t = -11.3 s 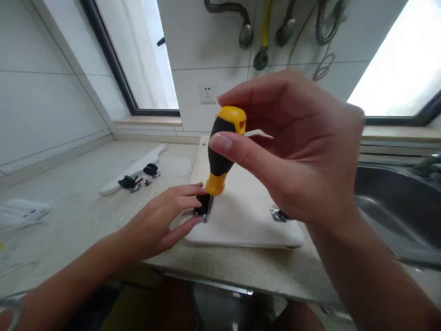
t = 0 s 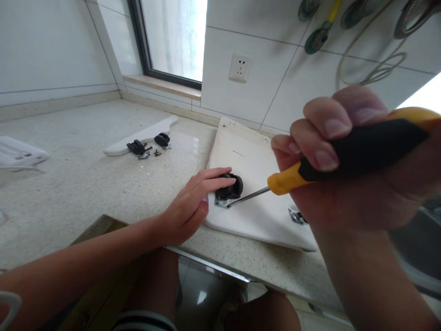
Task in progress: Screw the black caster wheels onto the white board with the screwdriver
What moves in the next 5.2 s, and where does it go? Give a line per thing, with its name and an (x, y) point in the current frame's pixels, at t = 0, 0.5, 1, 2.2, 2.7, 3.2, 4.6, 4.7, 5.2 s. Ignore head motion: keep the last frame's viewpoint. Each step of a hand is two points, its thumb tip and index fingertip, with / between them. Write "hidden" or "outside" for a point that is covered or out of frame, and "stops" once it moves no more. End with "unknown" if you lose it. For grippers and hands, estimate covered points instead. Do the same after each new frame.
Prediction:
yellow and black screwdriver: hidden (318, 154) (314, 146) (335, 171) (331, 166) (330, 164) hidden hidden (388, 182)
black caster wheel: (229, 188) (230, 188) (230, 189) (229, 189) (230, 189) (229, 189) (232, 197) stops
left hand: (204, 197)/(233, 183) (205, 198)/(234, 183) (204, 199)/(234, 183) (205, 197)/(234, 182) (205, 198)/(234, 183) (205, 197)/(234, 182) (235, 207)/(239, 206) (236, 206)/(232, 206) (227, 202)/(234, 205)

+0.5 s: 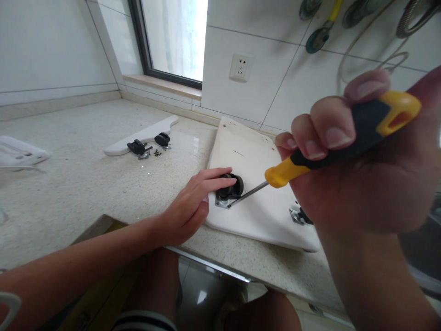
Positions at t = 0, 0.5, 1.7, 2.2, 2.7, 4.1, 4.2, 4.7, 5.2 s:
yellow and black screwdriver: (320, 154) (317, 146) (338, 172) (333, 167) (333, 164) hidden hidden (393, 183) hidden
black caster wheel: (230, 188) (230, 189) (229, 189) (230, 189) (229, 189) (221, 192) (219, 191) (215, 189) (215, 190)
left hand: (205, 199)/(234, 183) (205, 199)/(234, 183) (205, 198)/(234, 182) (205, 198)/(234, 183) (205, 197)/(235, 182) (236, 207)/(239, 206) (236, 206)/(233, 207) (227, 202)/(235, 205) (233, 205)/(236, 206)

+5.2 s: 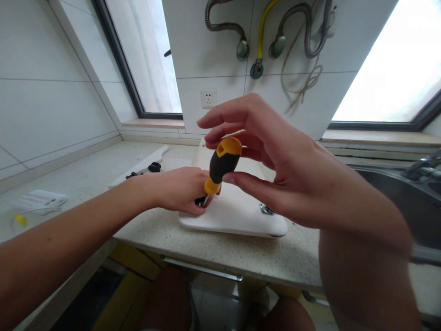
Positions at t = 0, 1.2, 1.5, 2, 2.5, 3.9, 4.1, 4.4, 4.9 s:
yellow and black screwdriver: (220, 168) (215, 163) (206, 162) (208, 161) (209, 164) hidden hidden (258, 121) (213, 140)
left hand: (202, 206)/(203, 207) (193, 207)/(205, 200) (195, 209)/(205, 203) (198, 207)/(200, 208) (198, 207)/(202, 207) (154, 160)/(154, 163) (180, 176)/(187, 171) (205, 207)/(210, 191) (198, 208)/(200, 189)
right hand: (232, 177)/(203, 135) (194, 158)/(192, 138) (200, 162)/(184, 130) (208, 153)/(192, 132) (206, 154)/(196, 117) unknown

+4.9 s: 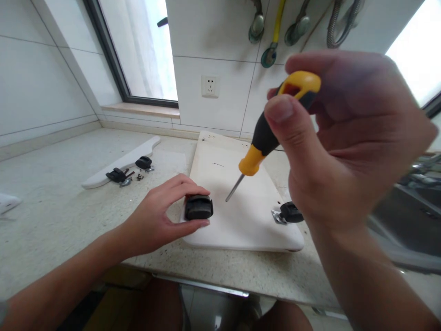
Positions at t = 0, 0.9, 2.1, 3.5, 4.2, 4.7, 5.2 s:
yellow and black screwdriver: (265, 136) (225, 159) (224, 161) (220, 160) (224, 152) (225, 150) (220, 167)
black caster wheel: (198, 208) (172, 200) (171, 200) (170, 199) (177, 199) (179, 201) (175, 200)
left hand: (207, 221)/(209, 197) (175, 215)/(181, 190) (174, 215)/(181, 190) (173, 215)/(180, 189) (180, 213)/(182, 192) (191, 195)/(187, 195) (184, 191)/(186, 196)
right hand: (276, 98)/(285, 70) (222, 143)/(240, 134) (216, 147)/(237, 143) (222, 150)/(202, 104) (225, 136)/(236, 113) (232, 136)/(235, 124) (226, 138)/(230, 128)

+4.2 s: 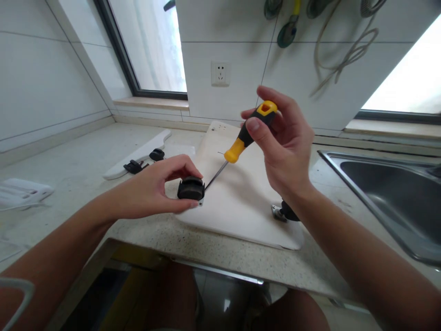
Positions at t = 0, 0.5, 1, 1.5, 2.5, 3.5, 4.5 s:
yellow and black screwdriver: (243, 140) (241, 139) (238, 157) (250, 149) (251, 150) (246, 139) (237, 135)
left hand: (198, 203)/(198, 183) (207, 185)/(203, 185) (200, 182)/(202, 186) (192, 180)/(201, 184) stops
right hand: (246, 121)/(258, 96) (250, 123)/(252, 111) (245, 125)/(248, 115) (261, 114)/(268, 107) (264, 114)/(271, 108) (245, 135)/(253, 94) (222, 118)/(219, 94)

